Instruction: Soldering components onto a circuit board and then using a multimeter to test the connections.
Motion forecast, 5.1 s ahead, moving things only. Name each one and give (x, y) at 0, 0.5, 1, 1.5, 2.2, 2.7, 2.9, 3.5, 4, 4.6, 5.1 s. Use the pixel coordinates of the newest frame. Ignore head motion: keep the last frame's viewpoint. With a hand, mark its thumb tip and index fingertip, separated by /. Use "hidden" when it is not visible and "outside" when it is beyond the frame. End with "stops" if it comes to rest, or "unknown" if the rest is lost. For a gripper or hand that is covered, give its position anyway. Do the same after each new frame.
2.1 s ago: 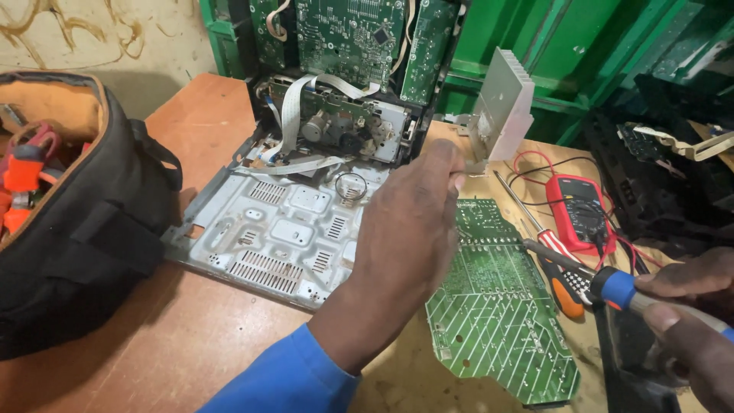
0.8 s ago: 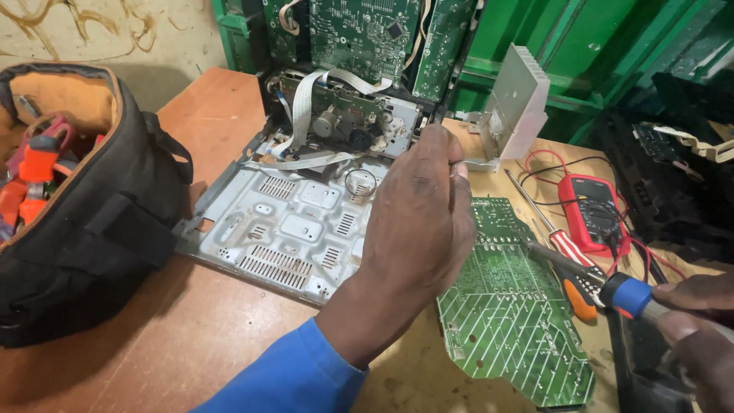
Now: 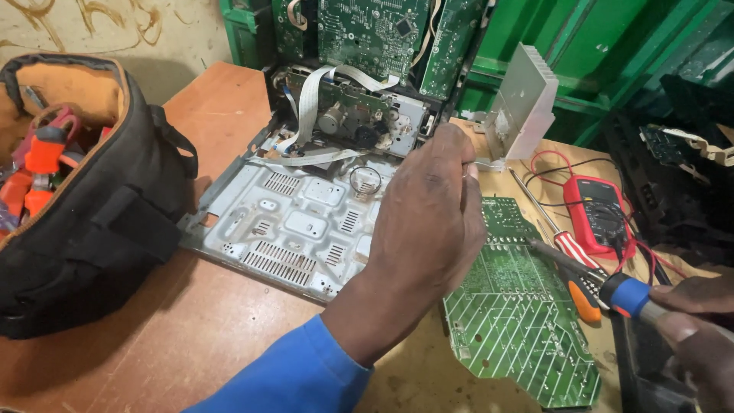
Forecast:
blue and grey soldering iron: (647, 306) (649, 304) (611, 325) (588, 335) (660, 317) (699, 303) (720, 316) outside outside outside outside
thin solder wire: (476, 162) (478, 165) hidden hidden (471, 143) (500, 152) (525, 183) (600, 299) outside outside hidden
black soldering iron stand: (648, 367) (648, 367) (648, 367) (648, 367) (648, 367) (648, 367) (648, 367) (648, 367) (648, 367) (648, 369) outside
left hand: (460, 179)/(468, 175) (461, 181)/(470, 177) (452, 189)/(468, 180) (453, 185)/(470, 176) (464, 148)/(467, 147) (491, 159)/(464, 185) (517, 193)/(493, 213) (636, 300)/(603, 323) (655, 322)/(620, 344) outside outside
right hand: (665, 316)/(658, 299) (675, 314)/(666, 291) (616, 326)/(617, 324) (574, 361)/(596, 325) (672, 333)/(664, 304) (711, 301)/(697, 288) outside outside outside outside outside

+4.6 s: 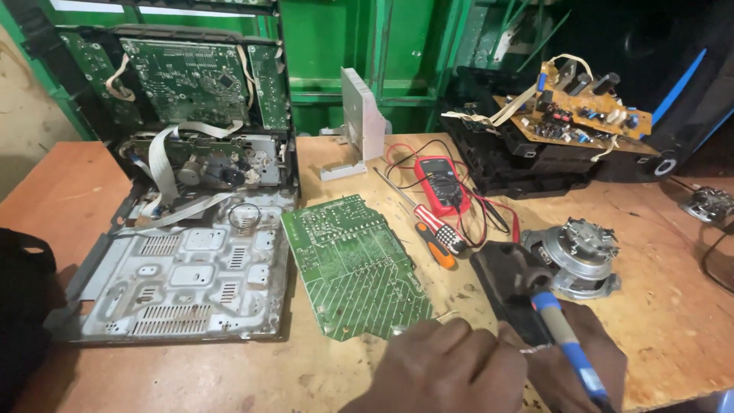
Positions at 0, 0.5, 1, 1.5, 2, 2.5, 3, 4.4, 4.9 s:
blue and grey soldering iron: (559, 327) (696, 390) (702, 380) (693, 385) (647, 356) (594, 326) (607, 313) (595, 285) (595, 285)
black soldering iron stand: (513, 287) (634, 323) (641, 318) (637, 323) (598, 308) (559, 289) (569, 283) (563, 261) (563, 261)
round silver speaker: (576, 257) (576, 257) (576, 257) (594, 243) (608, 259) stops
left hand: (511, 333)/(493, 369) (586, 370)/(576, 350) (561, 355)/(562, 327) (574, 266)/(570, 262) (528, 247)/(531, 254) (510, 289)/(498, 301) (520, 280)/(528, 264) (473, 267)/(473, 245) (460, 257)/(453, 234)
right hand: (607, 395)/(635, 382) (603, 360)/(634, 385) (615, 349)/(676, 377) (610, 364)/(667, 380) (575, 344)/(607, 363) (546, 322)/(578, 316) (559, 314)/(585, 326) (450, 200)/(470, 189) (425, 189)/(452, 189)

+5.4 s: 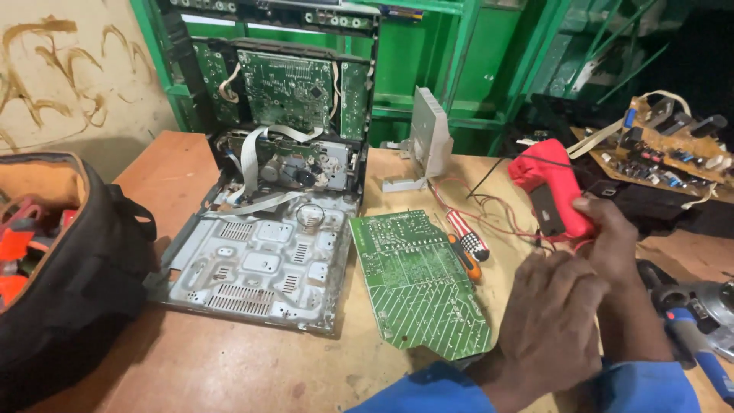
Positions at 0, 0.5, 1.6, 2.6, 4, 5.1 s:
red digital multimeter: (553, 190) (585, 161) (579, 196) (424, 174) (306, 228) (296, 225)
left hand: (597, 315)/(603, 283) (593, 174)/(563, 129) (529, 257)/(564, 194) (335, 199)/(333, 172) (306, 231)/(298, 213) (275, 221)/(292, 215)
right hand: (576, 204)/(581, 199) (584, 220)/(598, 157) (614, 216)/(536, 188) (382, 218)/(439, 199) (343, 378)/(353, 396) (295, 246)/(300, 247)

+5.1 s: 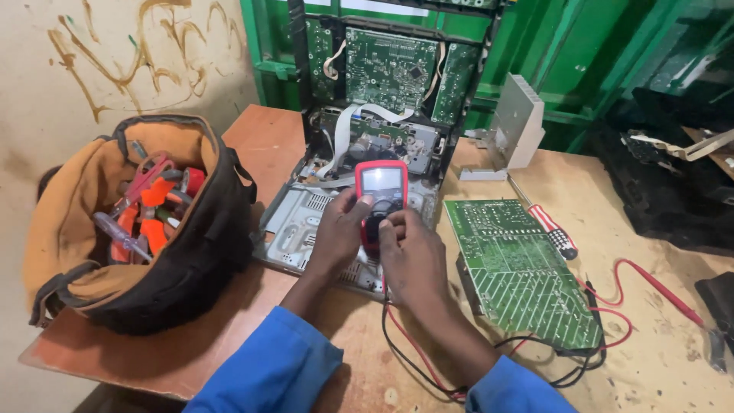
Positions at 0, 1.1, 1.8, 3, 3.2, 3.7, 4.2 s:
red digital multimeter: (382, 204) (381, 203) (379, 204) (386, 208) (392, 210) (394, 210) (404, 219)
red test probe: (673, 298) (673, 298) (673, 298) hidden hidden (688, 264) hidden
black test probe: (594, 307) (594, 307) (594, 307) (594, 307) (594, 307) (700, 294) outside
left hand: (370, 197)/(382, 193) (369, 201)/(384, 199) (368, 204)/(384, 199) (348, 179)/(344, 185) (363, 184)/(364, 191) (361, 182)/(366, 193) (597, 294)/(590, 200)
right hand: (386, 223)/(387, 225) (383, 219)/(383, 212) (395, 219)/(376, 209) (654, 246)/(641, 255) (592, 291)/(604, 290) (691, 253)/(708, 233) outside

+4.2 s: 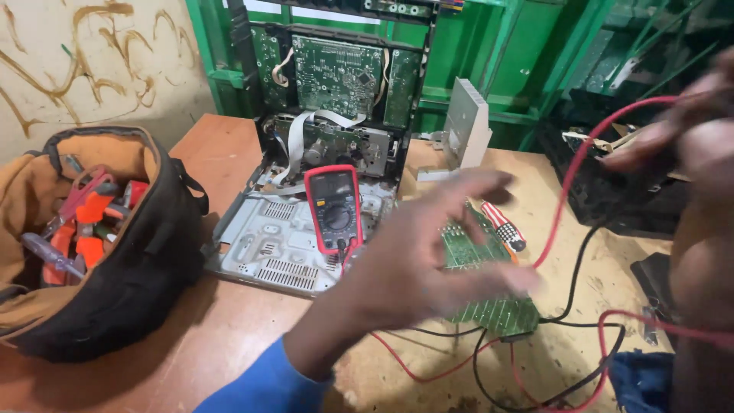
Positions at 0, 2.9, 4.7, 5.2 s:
red test probe: hidden (326, 169) (255, 84) (95, 69)
black test probe: (645, 180) (616, 126) hidden hidden
left hand: (513, 268)/(514, 184) (408, 197)/(392, 203) (304, 85)/(303, 102) outside/(16, 1)
right hand: (678, 125)/(679, 93) (643, 65)/(650, 63) unknown

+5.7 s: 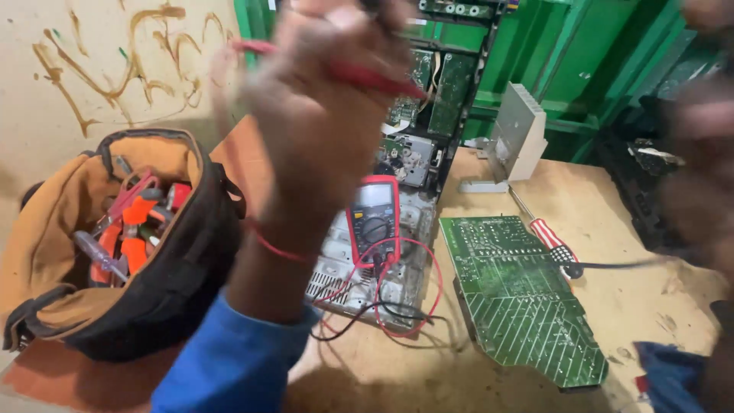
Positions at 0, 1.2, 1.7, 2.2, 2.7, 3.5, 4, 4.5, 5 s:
red test probe: (350, 73) (462, 244) (465, 252) (455, 240) (434, 235) (431, 244) stops
black test probe: hidden (524, 250) (530, 257) (551, 235) (551, 199) (532, 240) stops
left hand: (344, 35)/(348, 58) (499, 237)/(492, 224) (502, 246)/(498, 231) (483, 236)/(482, 223) (456, 230)/(458, 225) (452, 238)/(455, 228) stops
right hand: (684, 99)/(667, 13) (504, 209)/(497, 239) (502, 215)/(504, 245) (533, 200)/(537, 211) (559, 212)/(534, 167) (506, 235)/(501, 230) (503, 239)/(497, 232) stops

